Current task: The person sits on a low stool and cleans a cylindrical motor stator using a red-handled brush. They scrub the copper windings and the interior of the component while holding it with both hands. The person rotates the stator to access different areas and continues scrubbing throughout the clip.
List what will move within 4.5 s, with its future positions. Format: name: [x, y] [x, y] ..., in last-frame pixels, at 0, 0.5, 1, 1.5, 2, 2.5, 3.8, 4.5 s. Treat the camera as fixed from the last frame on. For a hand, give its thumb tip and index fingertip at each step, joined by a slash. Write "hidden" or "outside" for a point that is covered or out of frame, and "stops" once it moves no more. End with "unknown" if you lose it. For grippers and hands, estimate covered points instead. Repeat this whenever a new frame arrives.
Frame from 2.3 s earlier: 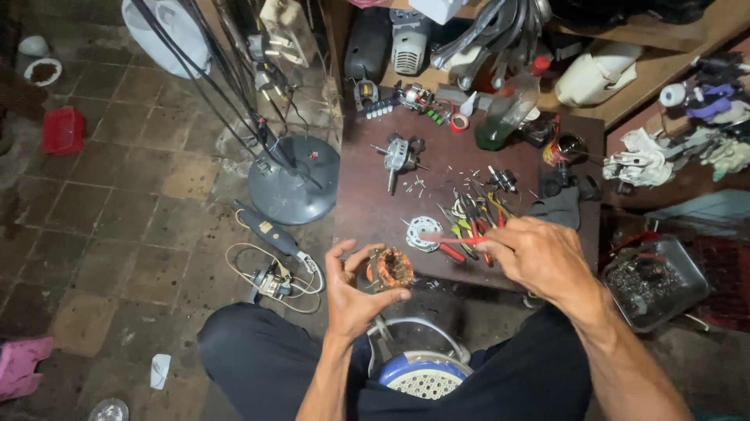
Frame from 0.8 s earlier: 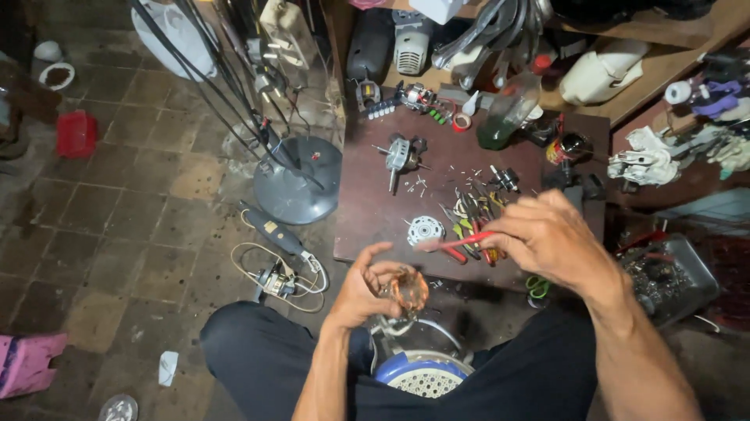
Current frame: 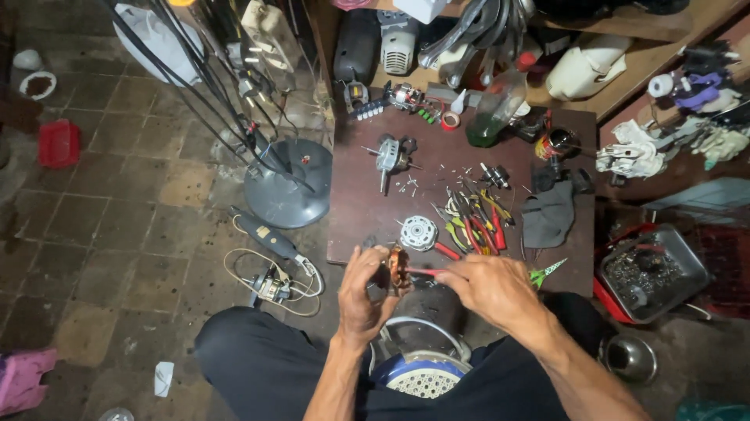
copper-wound motor stator with white cable: [390, 271] [391, 273] [395, 273] [396, 280] [388, 279] [388, 274] [409, 295] [392, 266]
red-handled brush: [434, 272] [432, 261] [436, 271] [437, 270] [476, 279] [459, 270] [451, 258] [470, 255]
left hand: [409, 287]/[378, 261] [415, 296]/[365, 255] [412, 303]/[360, 247] [405, 310]/[364, 247] [407, 313]/[362, 267] [403, 295]/[368, 277] [419, 324]/[369, 234] [404, 299]/[341, 231]
right hand: [442, 278]/[448, 278] [435, 264]/[450, 270] [434, 275]/[460, 277] [440, 275]/[470, 275] [501, 285]/[499, 283] [468, 280]/[484, 280] [472, 267]/[468, 262] [477, 262]/[473, 265]

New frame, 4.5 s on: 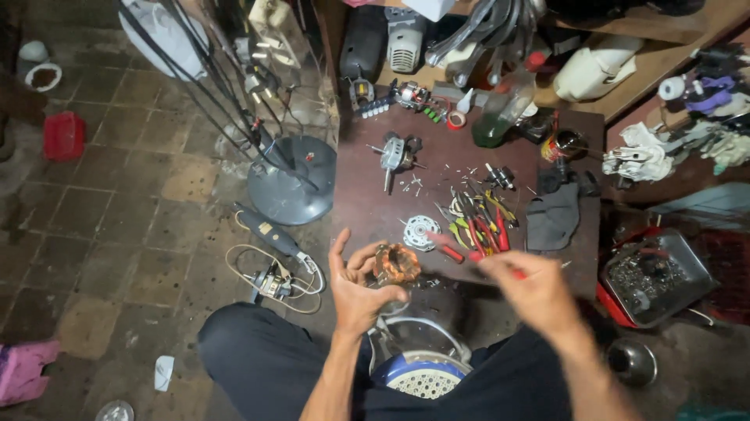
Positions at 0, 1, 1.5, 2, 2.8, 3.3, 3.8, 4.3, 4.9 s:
copper-wound motor stator with white cable: [396, 265] [377, 258] [387, 263] [386, 263] [378, 261] [367, 260] [371, 262] [384, 276] [396, 286]
red-handled brush: [475, 256] [461, 270] [443, 271] [435, 272] [439, 264] [442, 291] [447, 264] [435, 256] [419, 267]
left hand: [407, 298]/[345, 229] [376, 268]/[338, 246] [361, 266]/[364, 245] [351, 261]/[379, 247] [347, 251]/[383, 248] [331, 252]/[369, 253] [348, 256]/[370, 252] [357, 258]/[389, 269] [381, 262]/[401, 287]
right hand: [481, 263]/[477, 266] [475, 279]/[470, 279] [453, 278]/[449, 273] [445, 277]/[441, 274] [448, 271]/[445, 268] [457, 294]/[454, 296] [430, 289]/[436, 277] [444, 262]/[433, 267] [438, 258]/[443, 260]

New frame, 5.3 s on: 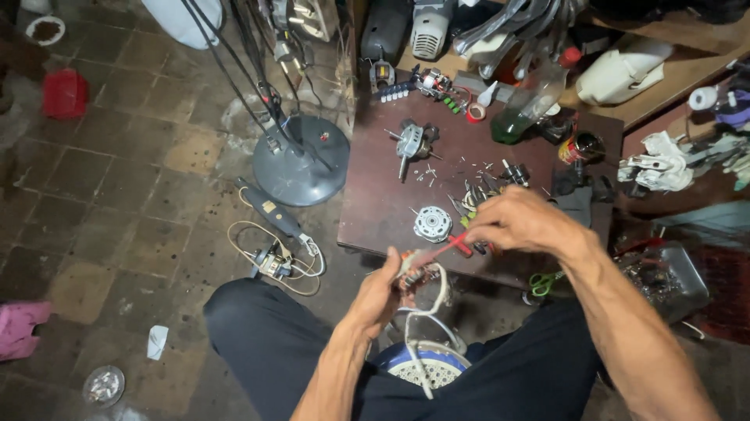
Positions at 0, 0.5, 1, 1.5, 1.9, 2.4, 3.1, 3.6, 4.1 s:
copper-wound motor stator with white cable: [412, 269] [387, 241] [391, 241] [380, 247] [379, 256] [369, 244] [401, 256] [426, 314] [447, 342]
red-handled brush: [445, 248] [422, 268] [435, 273] [447, 283] [457, 281] [488, 229] [510, 230] stops
left hand: [396, 243]/[420, 269] [366, 247]/[392, 258] [359, 246]/[402, 232] [358, 261]/[382, 228] [350, 269]/[394, 233] [350, 260]/[366, 224] [400, 270]/[389, 244] [431, 292]/[434, 288] [416, 298]/[458, 306]
right hand: [467, 239]/[465, 241] [438, 281]/[433, 273] [454, 282]/[451, 274] [463, 294]/[457, 288] [472, 294]/[468, 283] [494, 247]/[493, 239] [416, 296]/[449, 243] [513, 257]/[492, 247] [428, 254]/[420, 244]

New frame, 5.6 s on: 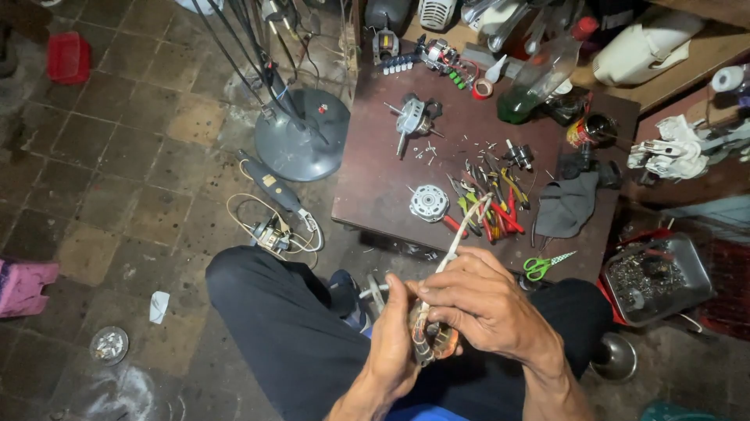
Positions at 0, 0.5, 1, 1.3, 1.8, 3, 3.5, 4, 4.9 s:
copper-wound motor stator with white cable: [432, 333] [430, 329] [414, 278] [426, 279] [440, 285] [443, 291] [440, 289] [444, 295] [431, 280]
left hand: [388, 275]/[447, 299] [391, 273]/[431, 290] [362, 278]/[399, 255] [386, 280]/[409, 253] [456, 320]/[406, 274] [461, 328]/[405, 285] [457, 326]/[404, 284] [460, 328]/[409, 289] [453, 313]/[401, 271]
right hand: [430, 315]/[418, 292] [424, 305]/[413, 291] [429, 341]/[439, 251] [435, 321]/[440, 253] [482, 327]/[490, 296] [470, 317]/[460, 312] [461, 323]/[459, 308] [458, 325]/[453, 314] [505, 298]/[507, 291]

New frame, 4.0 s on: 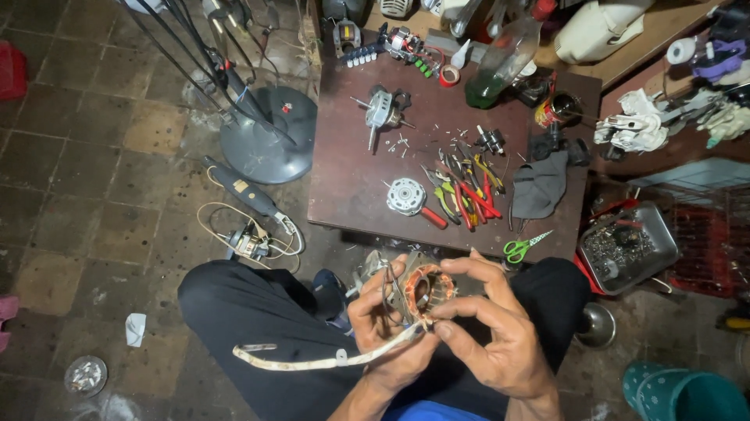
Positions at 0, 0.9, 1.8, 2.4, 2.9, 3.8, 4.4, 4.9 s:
copper-wound motor stator with white cable: [424, 295] [411, 279] [416, 280] [427, 306] [429, 313] [425, 319] [422, 314] [422, 321]
left hand: [443, 327]/[387, 293] [435, 311]/[380, 273] [436, 312]/[387, 272] [439, 343]/[387, 308] [443, 345]/[389, 326] [440, 352]/[386, 308] [434, 347]/[385, 297] [443, 357]/[381, 310]
right hand: [441, 324]/[435, 314] [486, 290]/[487, 283] [447, 302]/[448, 273] [465, 324]/[465, 308] [469, 328]/[467, 322] [459, 342]/[457, 333] [451, 351]/[450, 338] [452, 362]/[457, 341]

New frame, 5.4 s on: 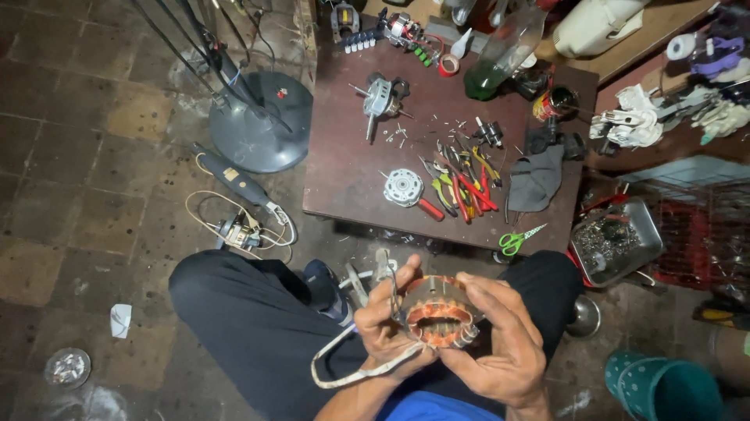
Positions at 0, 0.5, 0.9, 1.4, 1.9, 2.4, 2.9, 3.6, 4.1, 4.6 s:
copper-wound motor stator with white cable: [438, 313] [438, 312] [442, 312] [445, 306] [447, 299] [436, 284] [437, 296] [442, 289] stops
left hand: [445, 353]/[396, 308] [448, 336]/[400, 299] [451, 344]/[402, 298] [445, 347]/[405, 295] [455, 339]/[407, 291] [463, 319]/[396, 280] [465, 322]/[413, 278] [468, 320]/[405, 273] [462, 326]/[402, 277] [461, 330]/[402, 278]
right hand: [440, 343]/[475, 290] [436, 334]/[479, 302] [439, 332]/[484, 303] [442, 335]/[485, 290] [443, 331]/[485, 275] [442, 340]/[470, 258] [477, 307]/[470, 287] [485, 311]/[476, 299] [484, 314]/[474, 301] [480, 319]/[477, 299]

